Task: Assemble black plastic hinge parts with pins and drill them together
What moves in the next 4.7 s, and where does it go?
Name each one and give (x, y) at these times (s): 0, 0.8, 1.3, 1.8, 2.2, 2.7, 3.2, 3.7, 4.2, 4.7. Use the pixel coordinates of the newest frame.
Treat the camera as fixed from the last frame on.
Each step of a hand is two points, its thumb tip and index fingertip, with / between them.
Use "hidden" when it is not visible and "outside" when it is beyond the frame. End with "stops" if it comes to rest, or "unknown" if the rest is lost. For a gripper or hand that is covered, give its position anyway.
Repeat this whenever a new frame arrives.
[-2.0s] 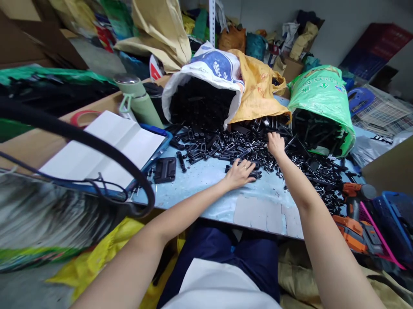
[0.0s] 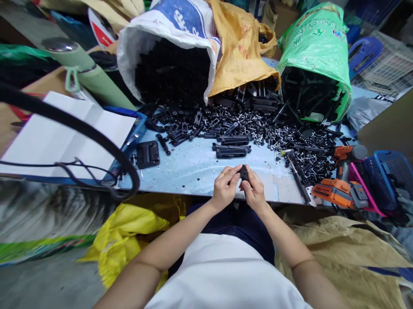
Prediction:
black plastic hinge body: (245, 175) (246, 184) (238, 181) (231, 182) (231, 184) (244, 182) (244, 182) (240, 190) (238, 188) (244, 182)
long black forked hinge arm: hidden hidden (316, 134) (252, 191) (252, 189) (262, 193) (265, 192) stops
short black plastic hinge link: (240, 174) hidden hidden hidden hidden (233, 193) stops
left hand: (236, 174)/(242, 166) (235, 182)/(246, 180) (232, 182)/(237, 177) (251, 197)/(246, 180) (248, 195)/(243, 184) (259, 144)/(260, 146) (259, 151)/(258, 152) unknown
right hand: (244, 182)/(245, 163) (309, 145)/(315, 152) (309, 142)/(307, 135) (255, 194)/(259, 190) (255, 191)/(257, 187) (266, 190)/(267, 187) (278, 163)/(274, 162) (257, 193)/(255, 189) (260, 193)/(257, 195) (264, 183)/(260, 183)

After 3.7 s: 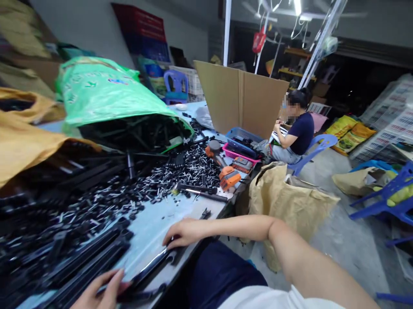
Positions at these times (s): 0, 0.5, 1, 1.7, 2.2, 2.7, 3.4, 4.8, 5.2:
black plastic hinge body: (145, 275) (140, 279) (145, 261) (137, 267) (152, 256) (160, 249) (152, 257) (91, 275) (87, 281)
short black plastic hinge link: (143, 296) (143, 296) (143, 296) (143, 283) (150, 284) hidden hidden hidden hidden
right hand: (167, 249)/(162, 250) (169, 246)/(168, 252) (167, 232)/(166, 236) (142, 256)/(140, 258) (176, 246)/(164, 239) (177, 248)/(187, 227) (155, 264)/(151, 248) unknown

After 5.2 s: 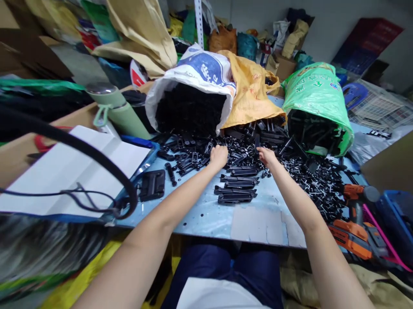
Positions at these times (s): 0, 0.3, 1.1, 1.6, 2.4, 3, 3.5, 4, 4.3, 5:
black plastic hinge body: (257, 142) (269, 218) (269, 232) (272, 226) (251, 229) (251, 228) (247, 223) (242, 227) (239, 231) (256, 229)
long black forked hinge arm: hidden hidden hidden hidden hidden hidden (287, 136) (255, 234) (256, 232) (266, 237)
short black plastic hinge link: hidden (240, 206) (257, 218) (259, 220) hidden hidden hidden hidden hidden (244, 236)
left hand: (228, 151)/(226, 150) (238, 205)/(241, 199) (255, 219)/(257, 204) (254, 223)/(258, 211) (237, 224)/(239, 208) (239, 225)/(250, 221) (234, 222)/(246, 218) (254, 241)/(251, 222) (251, 238)/(248, 224) (268, 179)/(268, 181)
right hand: (257, 152)/(259, 153) (276, 218)/(270, 209) (263, 213)/(255, 198) (261, 226)/(255, 204) (283, 186)/(283, 179) (298, 149)/(300, 147) (285, 148)/(286, 140) (259, 243)/(261, 237) (259, 238)/(261, 232) (275, 231)/(275, 225)

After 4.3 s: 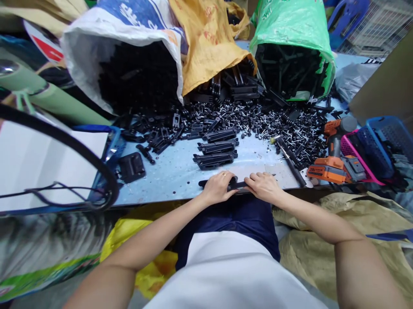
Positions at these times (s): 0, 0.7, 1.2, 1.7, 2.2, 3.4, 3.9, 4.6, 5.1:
black plastic hinge body: (219, 183) (236, 178) (236, 178) (235, 177) (239, 179) (213, 169) stops
black plastic hinge body: hidden hidden hidden hidden hidden hidden hidden (244, 88) (258, 146)
long black forked hinge arm: (246, 185) (257, 187) (261, 183) (261, 183) (263, 184) hidden hidden hidden hidden
short black plastic hinge link: hidden hidden hidden hidden hidden hidden hidden (229, 191) (229, 182)
left hand: (238, 189)/(234, 179) (247, 135)/(250, 138) (219, 164)/(216, 167) (220, 172)/(219, 172) (233, 182)/(234, 174) (229, 168)/(221, 160) (215, 120)/(220, 115) (225, 189)/(227, 190) (222, 181)/(226, 185)
right hand: (244, 186)/(247, 182) (260, 179)/(261, 175) (265, 136)/(262, 136) (256, 165)/(256, 166) (251, 179)/(248, 179) unknown

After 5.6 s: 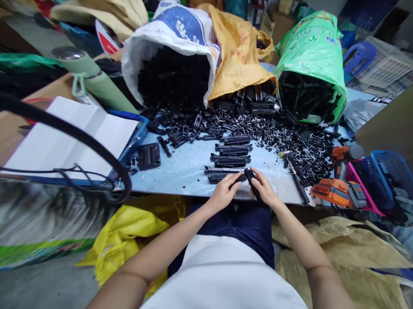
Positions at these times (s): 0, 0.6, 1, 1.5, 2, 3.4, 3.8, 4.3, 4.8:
black plastic hinge body: (253, 184) (247, 180) (240, 193) (241, 195) (238, 191) (231, 188) (227, 190) (237, 188) (237, 188)
long black forked hinge arm: hidden hidden hidden hidden (322, 133) (253, 199) (250, 197) (256, 197) (262, 197)
short black plastic hinge link: (241, 178) (243, 177) hidden hidden hidden hidden hidden (227, 199) (227, 199)
left hand: (240, 183)/(244, 173) (239, 183)/(244, 172) (232, 193)/(230, 177) (231, 192)/(241, 188) (231, 189)/(240, 184) (249, 205)/(244, 189) (245, 200)/(240, 190) (260, 152)/(263, 151) (261, 149)/(260, 151)
right hand: (252, 178)/(248, 166) (244, 190)/(242, 170) (274, 156)/(274, 149) (302, 129)/(305, 127) (319, 132)/(319, 129) (252, 204)/(256, 200) (250, 199)/(253, 196) (256, 200)/(258, 194) (269, 150)/(266, 150)

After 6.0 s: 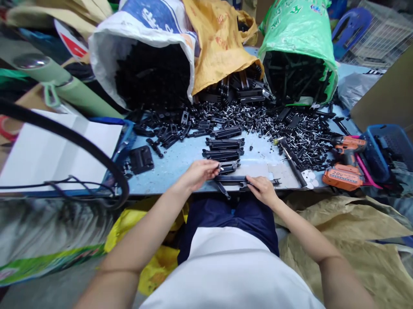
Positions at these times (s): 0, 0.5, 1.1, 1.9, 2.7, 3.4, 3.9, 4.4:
black plastic hinge body: (232, 179) (232, 179) (241, 178) (239, 189) (245, 188) (234, 203) (237, 175) (239, 175)
long black forked hinge arm: (259, 185) (261, 183) (259, 184) (260, 188) (263, 184) (253, 209) (257, 176) (257, 176)
left hand: (220, 163)/(222, 167) (218, 176)/(217, 177) (239, 186)/(240, 174) (234, 174)/(230, 186) (239, 176)/(234, 181) (232, 198)/(222, 200) (231, 182)/(236, 177) (228, 182)/(236, 175)
right hand: (249, 185)/(244, 177) (249, 185)/(244, 176) (254, 187)/(267, 183) (241, 196)/(241, 175) (249, 193)/(248, 183) (254, 217)/(263, 201) (280, 154)/(285, 156) (285, 160)/(284, 157)

